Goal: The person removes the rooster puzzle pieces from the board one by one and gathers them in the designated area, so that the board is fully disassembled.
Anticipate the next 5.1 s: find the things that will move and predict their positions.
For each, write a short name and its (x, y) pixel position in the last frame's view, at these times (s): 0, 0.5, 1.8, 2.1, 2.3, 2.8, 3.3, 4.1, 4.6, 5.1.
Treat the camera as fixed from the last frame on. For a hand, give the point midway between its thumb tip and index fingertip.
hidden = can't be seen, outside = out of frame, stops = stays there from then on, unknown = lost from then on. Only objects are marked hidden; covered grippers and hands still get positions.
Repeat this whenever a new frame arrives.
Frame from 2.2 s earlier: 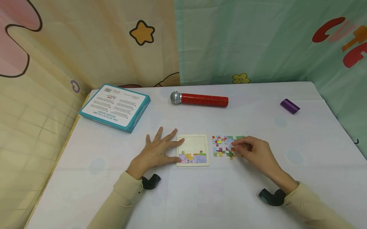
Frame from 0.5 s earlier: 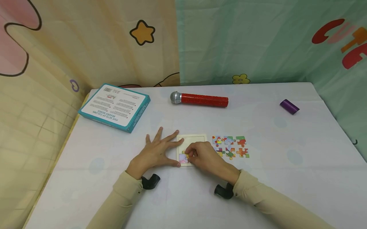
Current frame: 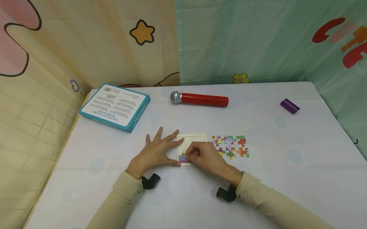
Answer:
lavender and pink corner puzzle piece: (183, 158) (197, 160) (220, 167) stops
right hand: (185, 157) (199, 159) (222, 165) (222, 165) (222, 164) (206, 158) (195, 158) (196, 159) (196, 159) (200, 157)

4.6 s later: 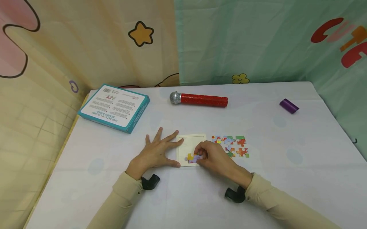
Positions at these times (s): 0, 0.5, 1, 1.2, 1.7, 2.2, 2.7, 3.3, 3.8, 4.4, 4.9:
yellow and lavender edge puzzle piece: (192, 158) (195, 157) (222, 163) (228, 165) (232, 166) stops
green and lavender corner puzzle piece: (202, 157) (202, 157) (202, 157) (202, 157) (202, 157) (202, 157) (202, 157) (201, 157) (202, 158) (202, 157) (221, 158)
right hand: (195, 159) (200, 158) (227, 163) (234, 164) (237, 165) (237, 165) (226, 160) (202, 156) (202, 156) (203, 155) (222, 156)

